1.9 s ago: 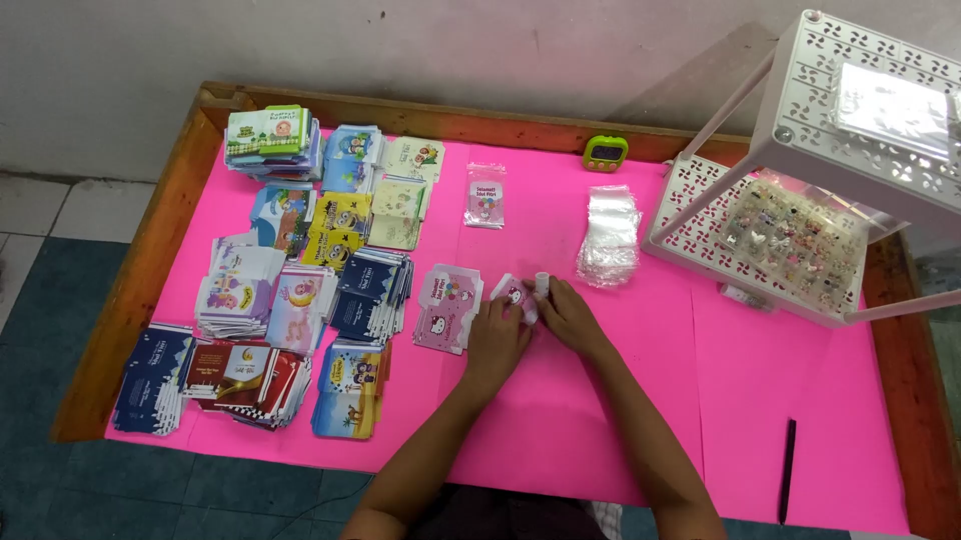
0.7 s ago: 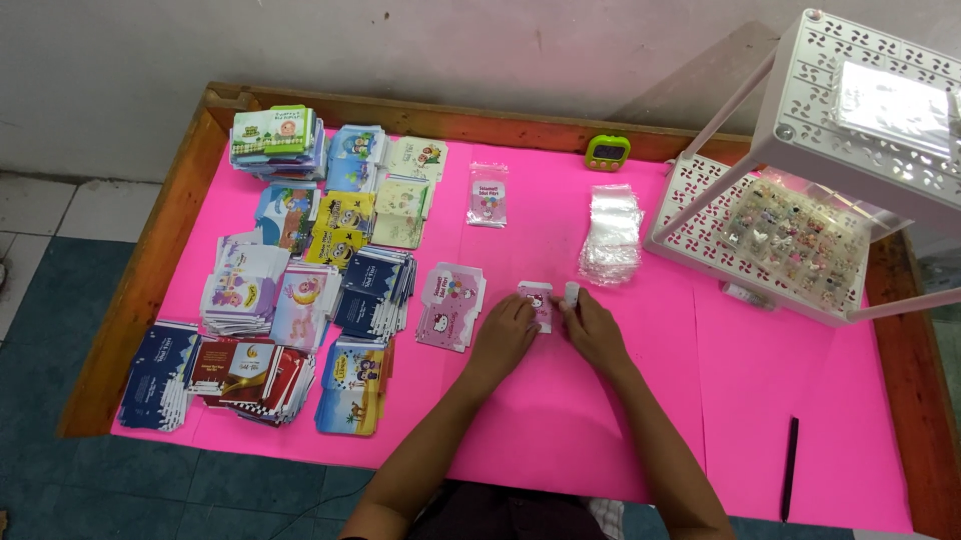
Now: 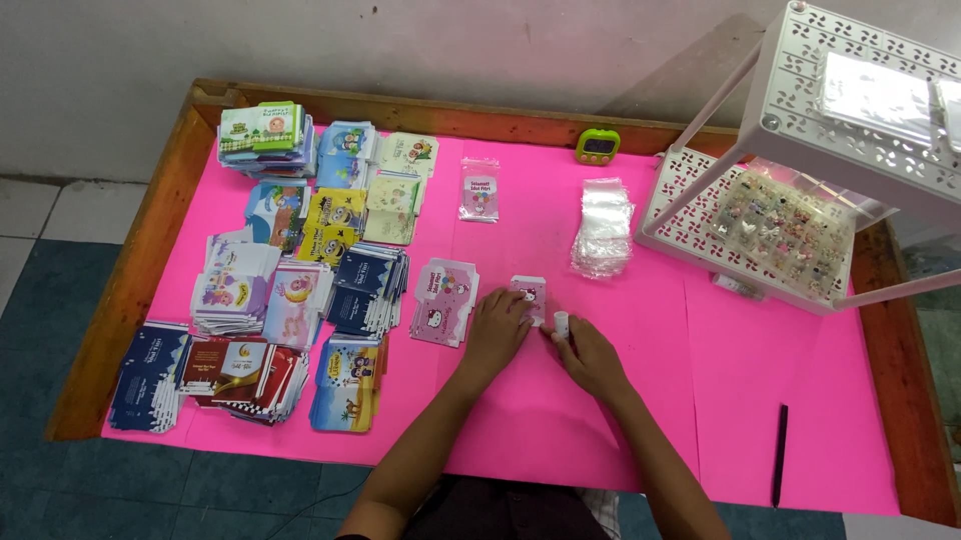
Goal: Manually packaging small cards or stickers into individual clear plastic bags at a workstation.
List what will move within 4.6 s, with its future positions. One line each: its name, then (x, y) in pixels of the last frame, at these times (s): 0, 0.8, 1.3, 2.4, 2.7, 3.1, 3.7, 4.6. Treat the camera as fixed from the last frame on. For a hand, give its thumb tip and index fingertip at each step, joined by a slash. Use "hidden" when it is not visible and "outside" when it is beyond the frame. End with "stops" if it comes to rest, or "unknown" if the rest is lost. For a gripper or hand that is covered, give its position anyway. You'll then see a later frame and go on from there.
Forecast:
glue stick: (560, 326) (521, 285) (523, 285) (538, 270) (548, 309) (526, 321) (574, 306) (635, 280)
left hand: (529, 319)/(530, 307) (513, 315)/(507, 303) (505, 317)/(506, 297) (511, 320)/(512, 303) (509, 316)/(514, 302) (510, 312)/(512, 302) (520, 328)/(541, 307) (558, 317)/(544, 287)
right hand: (553, 334)/(563, 338) (516, 299)/(513, 280) (516, 298)/(516, 284) (517, 277)/(530, 268) (534, 318)/(541, 306) (513, 330)/(514, 316) (551, 318)/(560, 310) (628, 291)/(639, 275)

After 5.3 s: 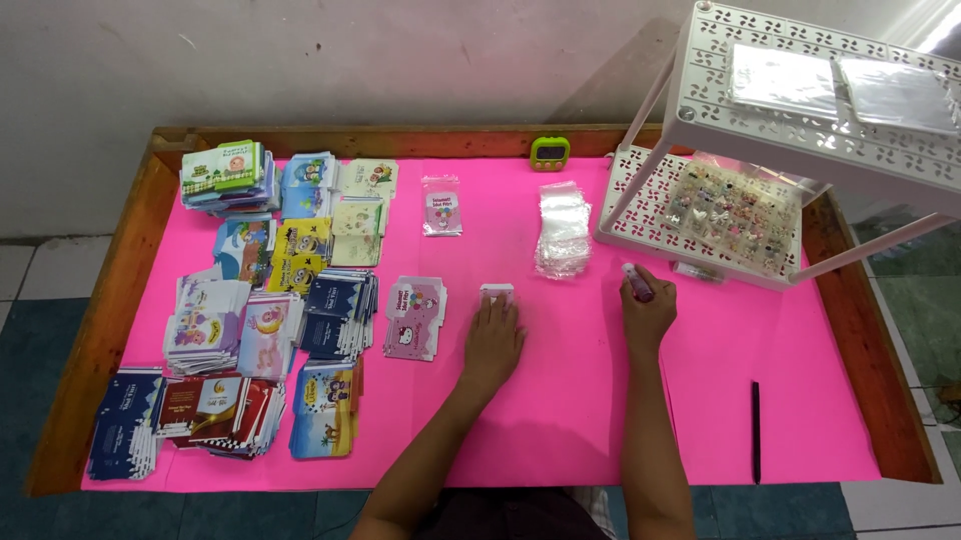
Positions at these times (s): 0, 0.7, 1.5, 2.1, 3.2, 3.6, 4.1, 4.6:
pink Hello Kitty paper envelope: (497, 299) (497, 298) (496, 297) (499, 301) (500, 302) (500, 301) (503, 300) (522, 300)
glue stick: (637, 282) (631, 264) (630, 254) stops
left hand: (524, 330)/(513, 306) (524, 336)/(513, 319) (517, 335)/(513, 328) (508, 321)/(507, 305) (511, 323)/(499, 298) (506, 321)/(494, 292) (494, 312)/(493, 282) (508, 305)/(520, 296)
right hand: (624, 284)/(638, 269) (615, 259)/(634, 257) (609, 258)/(637, 249) (589, 274)/(590, 266) (511, 313)/(513, 288) (508, 314)/(505, 299) (515, 311)/(504, 292) (522, 306)/(524, 301)

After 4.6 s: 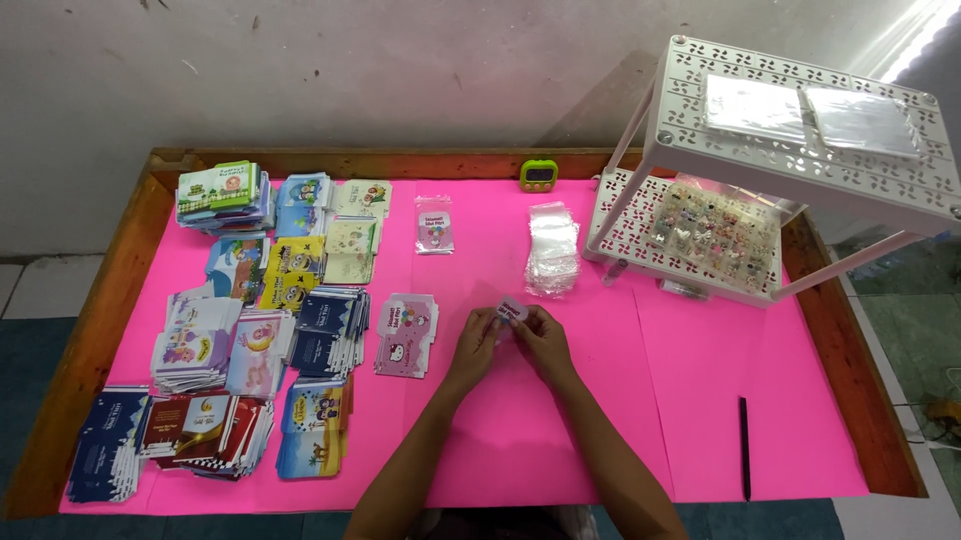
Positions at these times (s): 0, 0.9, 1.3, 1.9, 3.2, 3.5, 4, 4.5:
pink Hello Kitty paper envelope: (509, 315) (526, 307) (525, 308) (526, 309) (535, 297) (525, 262) (498, 257) (494, 265)
small clear plastic bag: hidden (551, 242) (550, 242) (510, 281) (482, 263) (486, 261) (492, 265) (493, 267)
left hand: (495, 320)/(508, 311) (535, 259)/(535, 261) (529, 262)/(526, 256) (500, 262)/(493, 262) (464, 255)/(463, 250) (467, 258)/(463, 257) (483, 272)/(481, 267) (499, 275)/(502, 272)
right hand: (510, 321)/(512, 317) (529, 300)/(527, 296) (530, 301)/(528, 296) (530, 303)/(529, 295) (547, 292)/(546, 296) (538, 259)/(540, 261) (514, 250)/(511, 249) (510, 252)/(508, 252)

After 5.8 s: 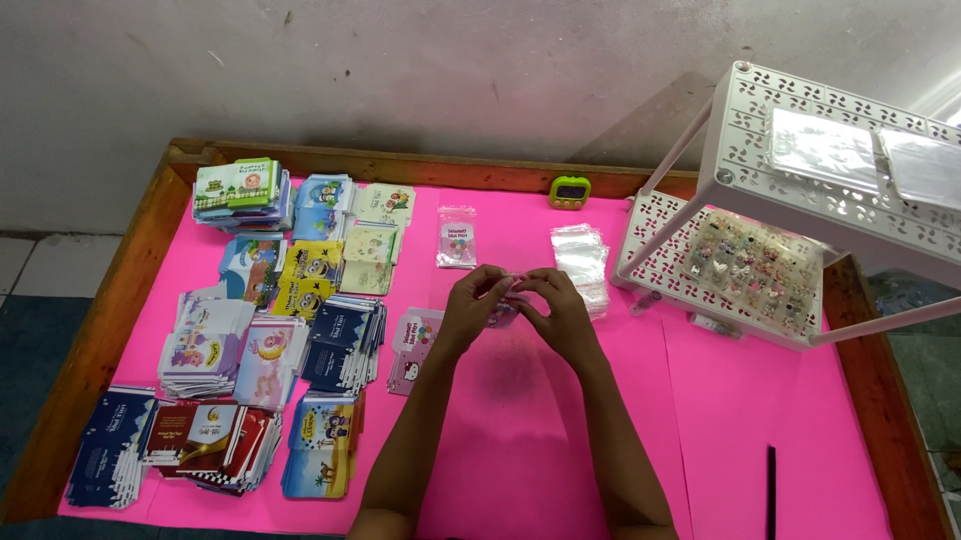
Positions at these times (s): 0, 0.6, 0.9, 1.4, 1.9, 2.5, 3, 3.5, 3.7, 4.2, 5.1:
pink Hello Kitty paper envelope: (508, 305) (518, 307) (529, 307) (510, 299) (456, 276) (455, 243) stops
small clear plastic bag: (508, 301) (518, 301) (531, 301) (512, 294) (456, 272) (455, 237) stops
unfolded pink Hello Kitty envelope with white back: (413, 349) (413, 349) (413, 349) (413, 349) (413, 349) (413, 349) (413, 349) (413, 349) (413, 349) (433, 359) (445, 354)
left hand: (511, 281)/(513, 280) (518, 294)/(517, 284) (514, 302)/(516, 293) (495, 291)/(494, 284) (444, 271)/(440, 267) (442, 241)/(436, 237) (446, 245)/(432, 233) (430, 335)/(435, 301) (432, 331)/(436, 306) (437, 332)/(436, 317) (437, 324)/(439, 322)
right hand: (515, 301)/(515, 291) (530, 293)/(532, 288) (540, 284)/(546, 282) (536, 284)/(549, 260) (482, 311)/(482, 294) (481, 312)/(478, 298) (483, 313)/(478, 300) (482, 315)/(478, 303) (482, 315)/(478, 305) (482, 316)/(478, 307) (645, 289)/(610, 282)

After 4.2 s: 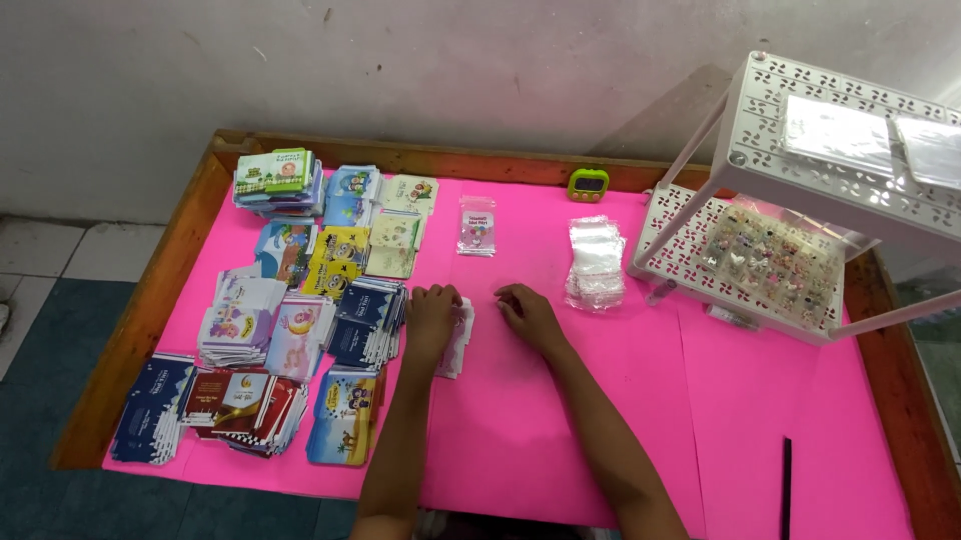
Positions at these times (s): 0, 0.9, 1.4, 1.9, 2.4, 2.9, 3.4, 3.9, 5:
glue stick: (661, 293) (661, 293) (657, 290) (647, 284) (532, 310) stops
unfolded pink Hello Kitty envelope with white back: (453, 336) (467, 322) (568, 325) (555, 321) (556, 314) (548, 314) stops
left hand: (456, 319)/(456, 305) (457, 309)/(459, 306) (527, 339)/(531, 336) (500, 337)/(512, 334) (516, 346)/(514, 339) (517, 349)/(506, 331) (519, 351)/(506, 330) (519, 350)/(506, 329) (518, 351)/(512, 321)
right hand: (500, 303)/(497, 294) (661, 278)/(627, 270) (675, 291)/(643, 274) (653, 273)/(635, 280) (523, 321)/(521, 306) stops

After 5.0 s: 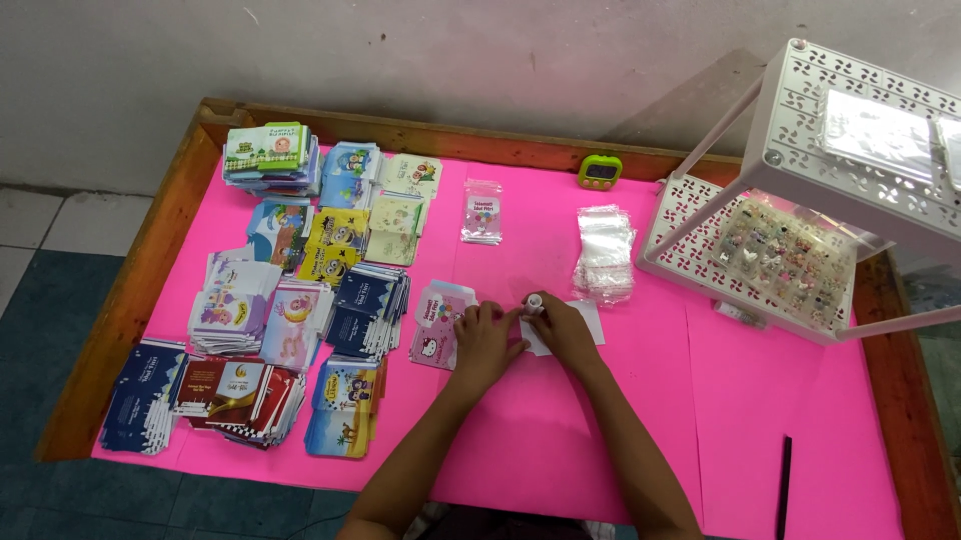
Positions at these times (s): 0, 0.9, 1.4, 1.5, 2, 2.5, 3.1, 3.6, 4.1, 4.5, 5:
glue stick: (532, 306) (527, 303) (528, 305) (530, 309) (536, 312) (542, 338) (535, 332) stops
left hand: (523, 344)/(517, 313) (526, 343)/(502, 303) (523, 343)/(514, 312) (525, 344)/(516, 313) (522, 343)/(517, 313) (526, 343)/(518, 313) (518, 330)/(516, 316) (513, 327)/(518, 318) stops
right hand: (528, 317)/(526, 304) (519, 313)/(521, 301) (523, 315)/(524, 302) (523, 319)/(525, 307) (527, 322)/(533, 310) (534, 341)/(528, 328) stops

